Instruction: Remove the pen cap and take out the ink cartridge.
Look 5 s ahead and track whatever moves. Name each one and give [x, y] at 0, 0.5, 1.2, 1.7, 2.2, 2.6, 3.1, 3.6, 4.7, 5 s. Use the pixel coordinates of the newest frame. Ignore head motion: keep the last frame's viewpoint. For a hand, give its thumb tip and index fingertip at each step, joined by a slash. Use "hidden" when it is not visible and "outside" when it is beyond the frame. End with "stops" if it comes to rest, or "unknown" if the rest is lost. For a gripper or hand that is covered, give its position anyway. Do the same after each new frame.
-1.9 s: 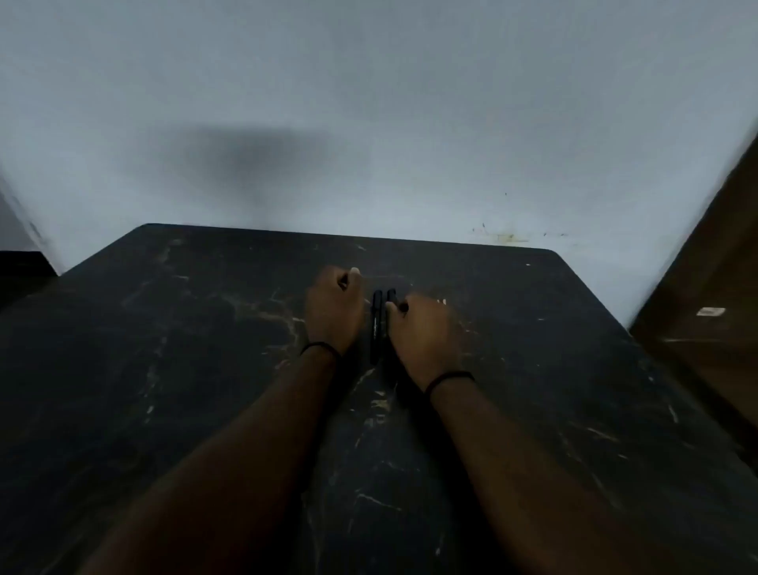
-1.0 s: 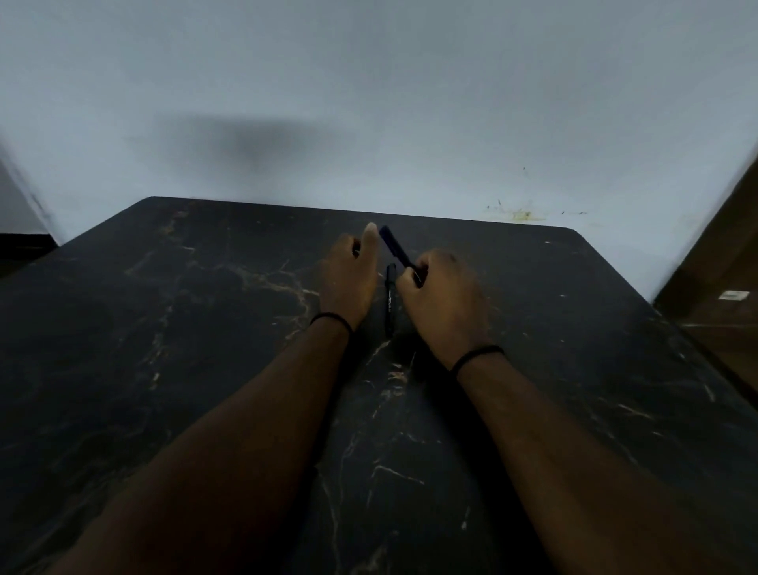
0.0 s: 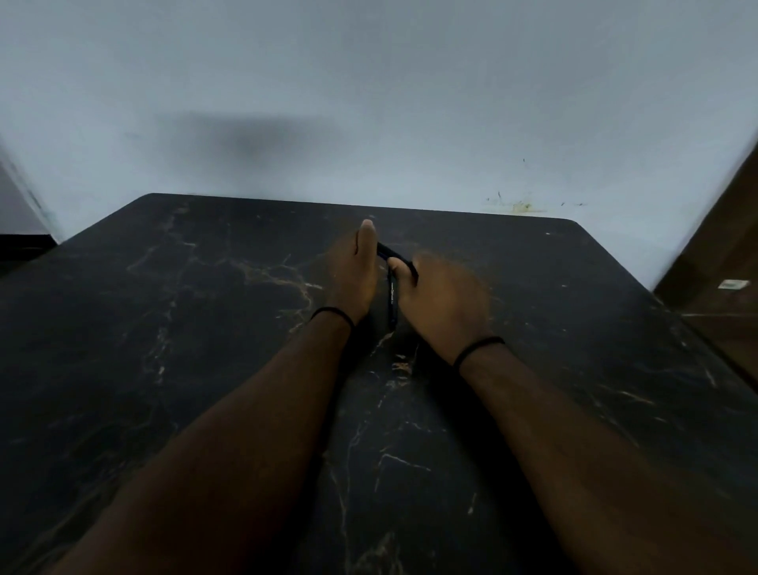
black pen barrel: [404, 263] [422, 267] [421, 251] [411, 274] [404, 263] [409, 267] [411, 270] stops
black pen cap: [381, 249] [349, 268] [351, 284] stops
black pen grip section with blue tip: hidden [402, 255] [406, 231] [392, 245] [385, 239] [383, 241] [385, 244] stops
left hand: [367, 224]/[372, 258] [338, 234]/[336, 267] [356, 217]/[362, 233] [389, 239]/[414, 237] [385, 236]/[398, 242] stops
right hand: [397, 256]/[414, 281] [406, 258]/[430, 284] [417, 248]/[419, 252] [401, 255]/[394, 278] [394, 260]/[389, 276] [393, 271]/[404, 266] [393, 269]/[401, 264] [390, 264]/[399, 268] [389, 262]/[400, 258] [407, 257]/[401, 275]

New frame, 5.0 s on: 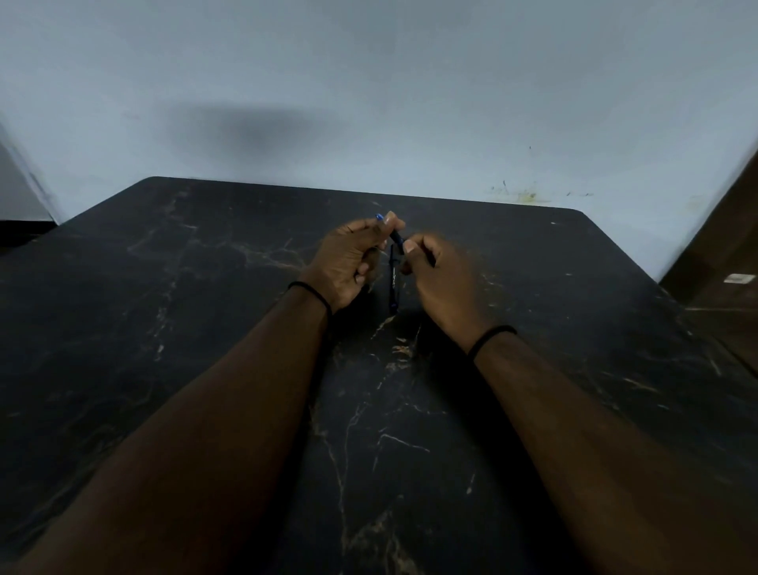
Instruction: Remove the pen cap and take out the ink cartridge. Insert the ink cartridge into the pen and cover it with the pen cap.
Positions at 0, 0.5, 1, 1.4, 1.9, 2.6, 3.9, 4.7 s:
black pen barrel: [417, 254] [417, 255] [420, 258] [424, 256] [447, 241] [435, 233] [404, 219] [403, 219]
black pen grip section with blue tip: [390, 228] [389, 226] [344, 216] hidden hidden [338, 263] hidden hidden
blue ink cartridge: hidden hidden [392, 240] [397, 240] [428, 216] [470, 193] [478, 277] hidden
left hand: [389, 220]/[401, 229] [389, 219]/[399, 228] [337, 190]/[349, 214] [320, 243]/[307, 249] [352, 214]/[331, 209] [437, 242]/[426, 259] [413, 228]/[389, 256] [411, 227]/[389, 256]
right hand: [409, 240]/[403, 258] [398, 247]/[403, 261] [404, 250]/[409, 269] [408, 248]/[409, 265] [430, 227]/[426, 242] [464, 201]/[465, 204] [470, 262]/[475, 280] [480, 259]/[481, 267]

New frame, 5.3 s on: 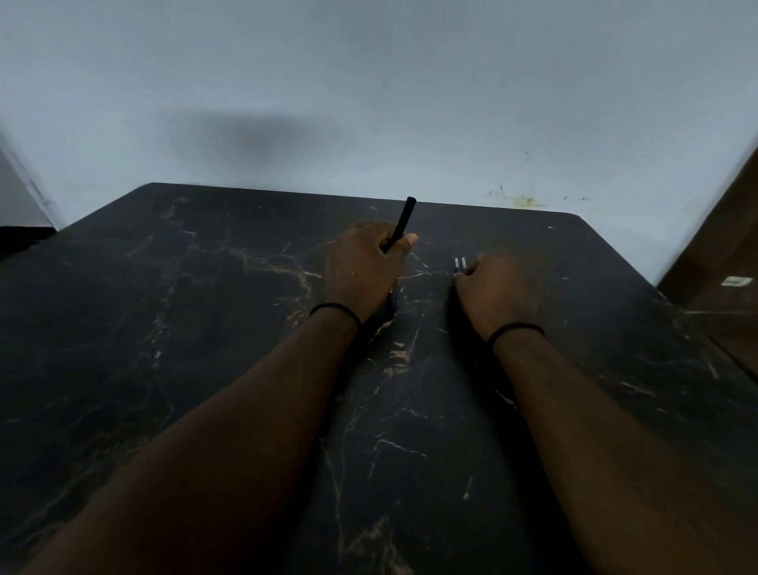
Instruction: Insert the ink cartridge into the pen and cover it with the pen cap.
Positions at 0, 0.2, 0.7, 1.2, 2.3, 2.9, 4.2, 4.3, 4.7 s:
black pen barrel: [402, 224] [402, 224] [401, 226] [386, 221] [393, 229] [415, 230] [431, 243] stops
blue ink cartridge: [459, 281] [456, 281] [441, 283] [433, 240] [472, 207] [444, 203] [458, 198] [458, 197] [450, 201]
left hand: [410, 233]/[388, 261] [409, 233]/[387, 261] [410, 234]/[385, 261] [392, 227]/[375, 255] [395, 234]/[391, 221] [420, 235]/[417, 235] [328, 247]/[312, 259] [335, 249]/[319, 259] [323, 225]/[322, 249]
right hand: [458, 268]/[466, 275] [457, 269]/[466, 276] [443, 277]/[455, 278] [431, 248]/[445, 243] [470, 205]/[447, 204] [426, 223]/[427, 225] [438, 224]/[442, 234] [438, 225]/[442, 233] [432, 226]/[438, 233]

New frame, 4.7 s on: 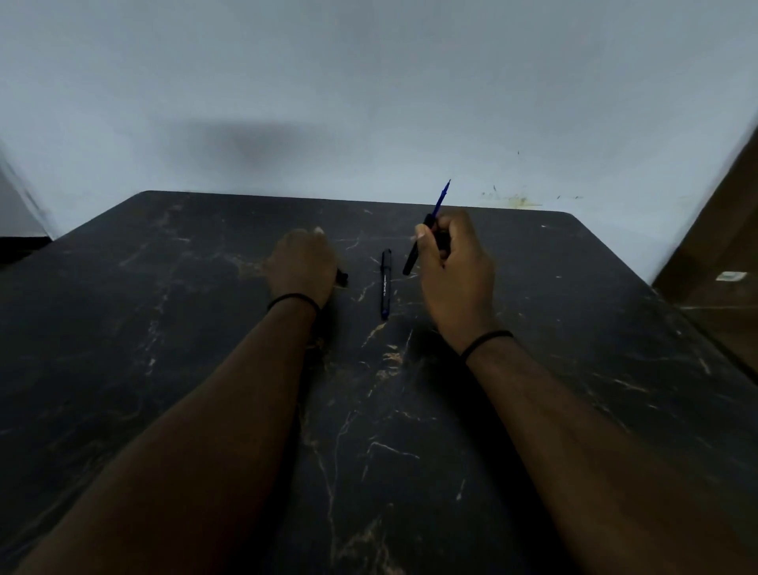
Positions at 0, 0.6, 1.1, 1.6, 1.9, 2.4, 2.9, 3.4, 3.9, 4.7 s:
black pen barrel: [418, 245] [412, 260] stops
black pen grip section with blue tip: hidden [334, 225] [351, 229] [385, 234] stops
blue ink cartridge: [439, 203] [378, 245] [378, 246] hidden hidden hidden hidden hidden hidden hidden
left hand: [316, 229]/[316, 253] [318, 214]/[338, 231] [335, 215]/[356, 231] [375, 221]/[383, 239] [380, 226]/[384, 244] [380, 230]/[385, 244] [380, 229]/[385, 244] [381, 230]/[384, 245] [379, 229]/[384, 244] [384, 222]/[375, 246]
right hand: [422, 228]/[428, 235] [395, 253]/[397, 254] [395, 255]/[397, 256] [402, 253]/[405, 248] [405, 251]/[407, 248] [407, 254]/[413, 258] [408, 257]/[414, 259] [409, 264]/[415, 256] [408, 252]/[412, 257] [405, 251]/[406, 259]

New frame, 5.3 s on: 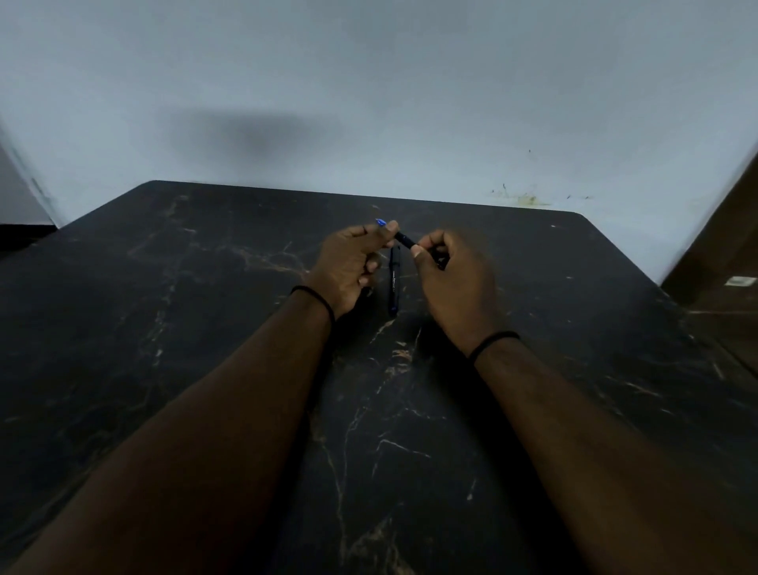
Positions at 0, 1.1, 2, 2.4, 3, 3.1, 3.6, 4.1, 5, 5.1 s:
black pen cap: hidden hidden hidden hidden [348, 272] [348, 272] [347, 257] [341, 226] [381, 242] [382, 242]
black pen grip section with blue tip: [393, 232] [391, 231] [389, 233] [385, 235] [404, 221] [405, 226] [389, 233] [383, 238] hidden hidden
left hand: [391, 227]/[394, 236] [386, 214]/[396, 230] [396, 225]/[393, 247] [387, 232]/[393, 239] [326, 199]/[343, 226] [308, 201]/[319, 233] [344, 254]/[329, 261] [336, 218]/[343, 224] [370, 219]/[381, 239] [368, 218]/[383, 238]

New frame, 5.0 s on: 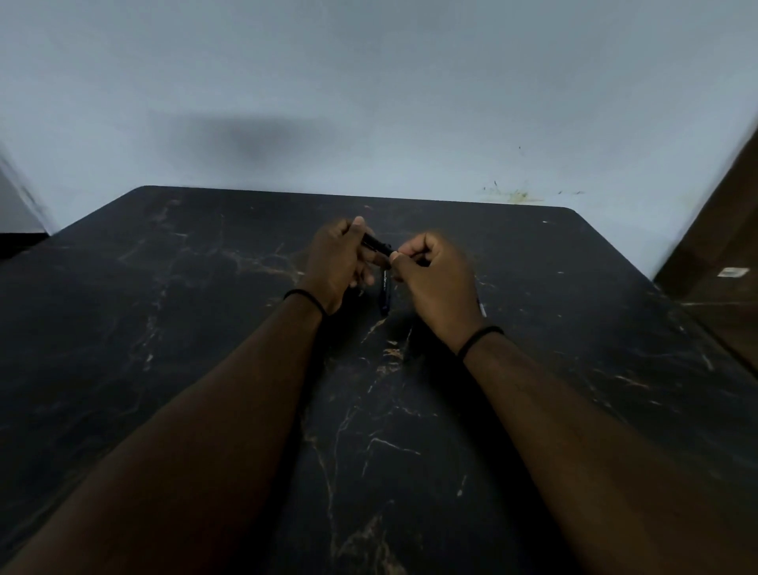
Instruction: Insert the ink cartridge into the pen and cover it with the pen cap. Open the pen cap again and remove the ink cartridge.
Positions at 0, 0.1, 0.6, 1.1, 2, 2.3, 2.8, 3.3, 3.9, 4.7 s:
black pen barrel: [402, 256] [403, 257] [396, 260] [397, 258] [387, 277] [409, 263] [402, 270] [392, 272] stops
black pen cap: [371, 242] [371, 242] [369, 241] [372, 241] [371, 248] [398, 237] [397, 249] stops
black capped pen: [385, 283] [385, 283] [385, 283] [385, 283] [385, 283] [385, 283] [360, 254] [354, 252] [358, 250] [405, 214]
left hand: [359, 219]/[371, 239] [358, 218]/[373, 238] [355, 219]/[368, 241] [361, 218]/[373, 239] [358, 216]/[368, 229] [377, 232]/[371, 262] [357, 241]/[355, 264] [356, 239]/[353, 259] [359, 236]/[355, 259] [372, 199]/[385, 233]
right hand: [396, 254]/[398, 260] [402, 254]/[397, 259] [404, 251]/[400, 257] [407, 253]/[405, 258] [381, 264]/[391, 286] [408, 256]/[416, 271] [402, 266]/[413, 285] [397, 259]/[404, 268] [399, 246]/[413, 259] [403, 227]/[410, 234]

